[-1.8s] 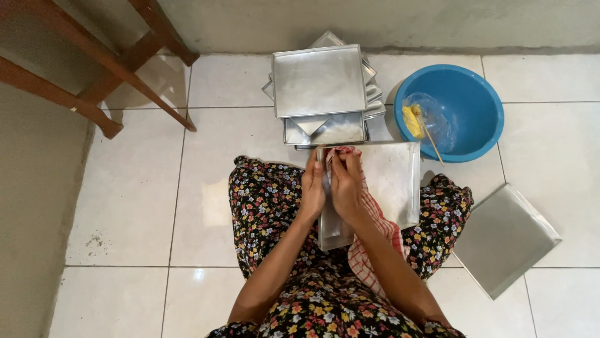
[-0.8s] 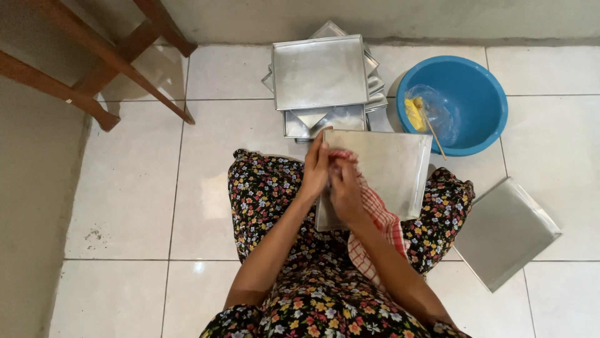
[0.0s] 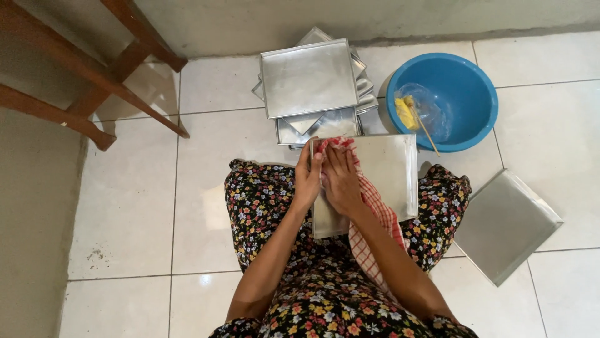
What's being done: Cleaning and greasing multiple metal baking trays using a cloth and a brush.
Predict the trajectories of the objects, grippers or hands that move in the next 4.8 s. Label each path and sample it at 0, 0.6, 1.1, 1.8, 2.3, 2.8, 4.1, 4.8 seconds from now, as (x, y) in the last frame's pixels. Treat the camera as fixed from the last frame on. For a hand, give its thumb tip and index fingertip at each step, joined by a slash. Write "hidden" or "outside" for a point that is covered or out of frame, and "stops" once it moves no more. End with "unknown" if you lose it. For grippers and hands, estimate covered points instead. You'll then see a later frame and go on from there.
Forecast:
red and white checked cloth: (373, 205) (371, 203) (371, 206) (372, 208) (371, 207) (388, 205) (390, 211) (383, 222)
left hand: (316, 154)/(313, 137) (311, 154)/(311, 140) (311, 147)/(313, 144) (313, 146)/(319, 153) (310, 147)/(318, 146) (311, 145)/(324, 142) (308, 145)/(324, 144) (310, 149)/(325, 148)
right hand: (322, 172)/(322, 154) (313, 178)/(309, 161) (318, 180)/(317, 160) (315, 176)/(313, 163) (321, 179)/(320, 163) (355, 165)/(357, 150) (365, 162)/(361, 152) (366, 162)/(362, 151)

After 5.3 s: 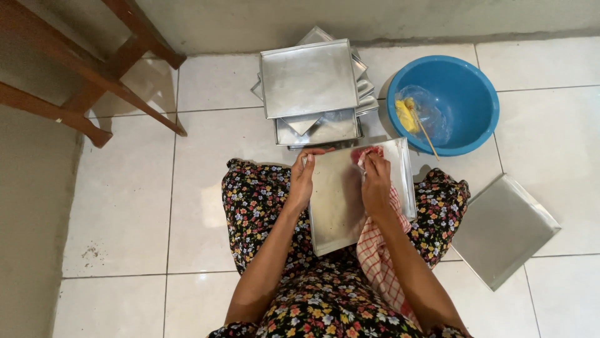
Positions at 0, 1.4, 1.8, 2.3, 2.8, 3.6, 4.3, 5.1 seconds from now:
red and white checked cloth: (381, 227) (377, 209) (382, 214) (378, 228) (375, 214) (370, 213) stops
right hand: (367, 165)/(363, 153) (334, 173)/(325, 161) (344, 168)/(337, 154) (363, 165)/(359, 152) (320, 176)/(314, 168) (318, 201)/(314, 189) (316, 200)/(310, 190) (322, 183)/(319, 167)

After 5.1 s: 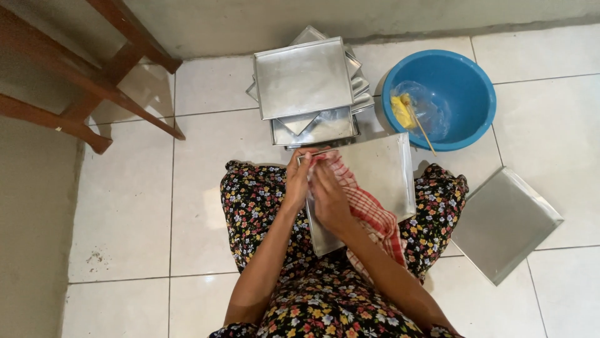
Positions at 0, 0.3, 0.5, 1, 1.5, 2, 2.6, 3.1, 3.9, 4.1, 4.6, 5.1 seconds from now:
metal baking tray: (360, 190) (358, 189) (357, 189) (357, 188) (359, 185) (359, 187) (354, 186) (355, 186) (339, 175) (347, 172) (350, 181) (353, 178)
red and white checked cloth: (368, 209) (383, 209) (376, 205) (367, 209) (369, 211) (367, 212) (374, 204) (368, 208) (366, 222) (372, 206) (369, 194) (380, 195)
left hand: (310, 153)/(318, 149) (307, 152)/(314, 148) (310, 150)/(318, 147) (313, 141)/(324, 142) (313, 139)/(325, 140) (308, 139)/(321, 139) (307, 144)/(317, 142) (308, 145)/(319, 147) (329, 167)/(328, 143) (323, 166)/(324, 149) (305, 145)/(312, 143) (304, 153)/(301, 140)
right hand: (318, 183)/(315, 168) (341, 170)/(340, 155) (333, 175)/(332, 159) (316, 186)/(314, 173) (317, 202)/(311, 188) (310, 198)/(306, 183) (328, 177)/(328, 158) (310, 187)/(307, 169) (305, 204)/(306, 186) (315, 178)/(318, 157) (306, 168)/(306, 146) (317, 161)/(315, 145)

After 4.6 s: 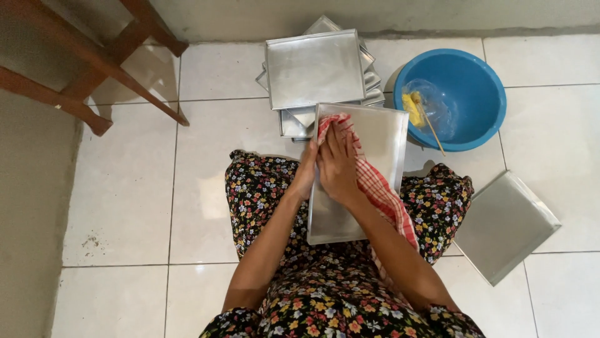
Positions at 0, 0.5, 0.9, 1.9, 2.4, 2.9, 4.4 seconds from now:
red and white checked cloth: (375, 186) (386, 188) (385, 186) (390, 213) (391, 213) (391, 212) (387, 206)
left hand: (313, 134)/(320, 133) (312, 142)/(309, 129) (309, 143)/(313, 128) (316, 149)/(321, 145) stops
right hand: (313, 157)/(314, 135) (325, 151)/(323, 134) (323, 149)/(325, 135) (335, 150)/(333, 149) (335, 151)/(333, 150) (335, 149)/(332, 148) (325, 162)/(324, 152)

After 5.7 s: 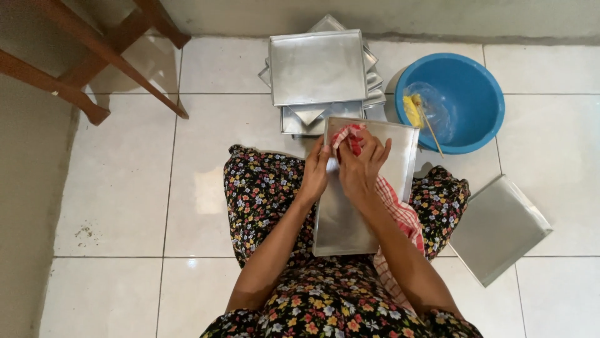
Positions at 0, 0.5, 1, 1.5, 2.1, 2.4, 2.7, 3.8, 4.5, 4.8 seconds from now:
metal baking tray: (364, 188) (369, 196) (366, 193) (369, 195) (365, 186) (359, 182) (361, 181) (328, 154) (348, 171) (353, 182)
red and white checked cloth: (395, 208) (395, 215) (392, 211) (390, 212) (381, 199) (385, 194) (383, 192) (392, 207) (372, 190) (377, 198)
left hand: (323, 149)/(326, 136) (335, 153)/(335, 137) (333, 153)/(335, 135) (337, 154)/(340, 137) (323, 149)/(325, 134) (317, 147)/(319, 131) (323, 145)/(325, 130) (278, 135)/(278, 118) (305, 135)/(308, 122) (302, 134)/(320, 138)
right hand: (336, 153)/(337, 149) (334, 150)/(341, 142) (341, 149)/(344, 143) (334, 151)/(340, 144) (329, 152)/(330, 134) (334, 149)/(338, 127) (321, 153)/(324, 131) (349, 158)/(358, 138) (312, 152)/(312, 131) (310, 167)/(305, 146)

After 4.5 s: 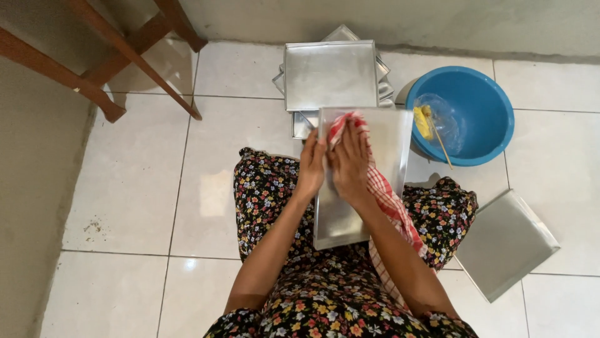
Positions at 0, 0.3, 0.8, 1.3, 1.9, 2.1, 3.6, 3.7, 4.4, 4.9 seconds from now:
metal baking tray: (362, 176) (367, 186) (369, 186) (372, 187) (371, 185) (374, 184) (346, 151) (357, 159) (382, 179) (386, 182)
red and white checked cloth: (385, 195) (390, 204) (405, 205) (415, 212) (406, 211) (405, 213) (398, 178) (382, 179) (420, 194) (417, 200)
left hand: (321, 138)/(324, 126) (319, 137)/(336, 142) (326, 149)/(336, 136) (334, 158)/(341, 144) (332, 142)/(344, 135) (336, 145)/(345, 139) (305, 150)/(284, 101) (332, 163)/(312, 111) (356, 187)/(345, 136) (357, 190)/(348, 136)
right hand: (327, 155)/(328, 135) (324, 170)/(320, 149) (343, 153)/(348, 134) (378, 162)/(386, 147) (346, 161)/(356, 139) (339, 178)/(336, 154) (416, 123)/(424, 119) (391, 117)/(398, 111) (377, 121)/(383, 121) (379, 124)/(382, 124)

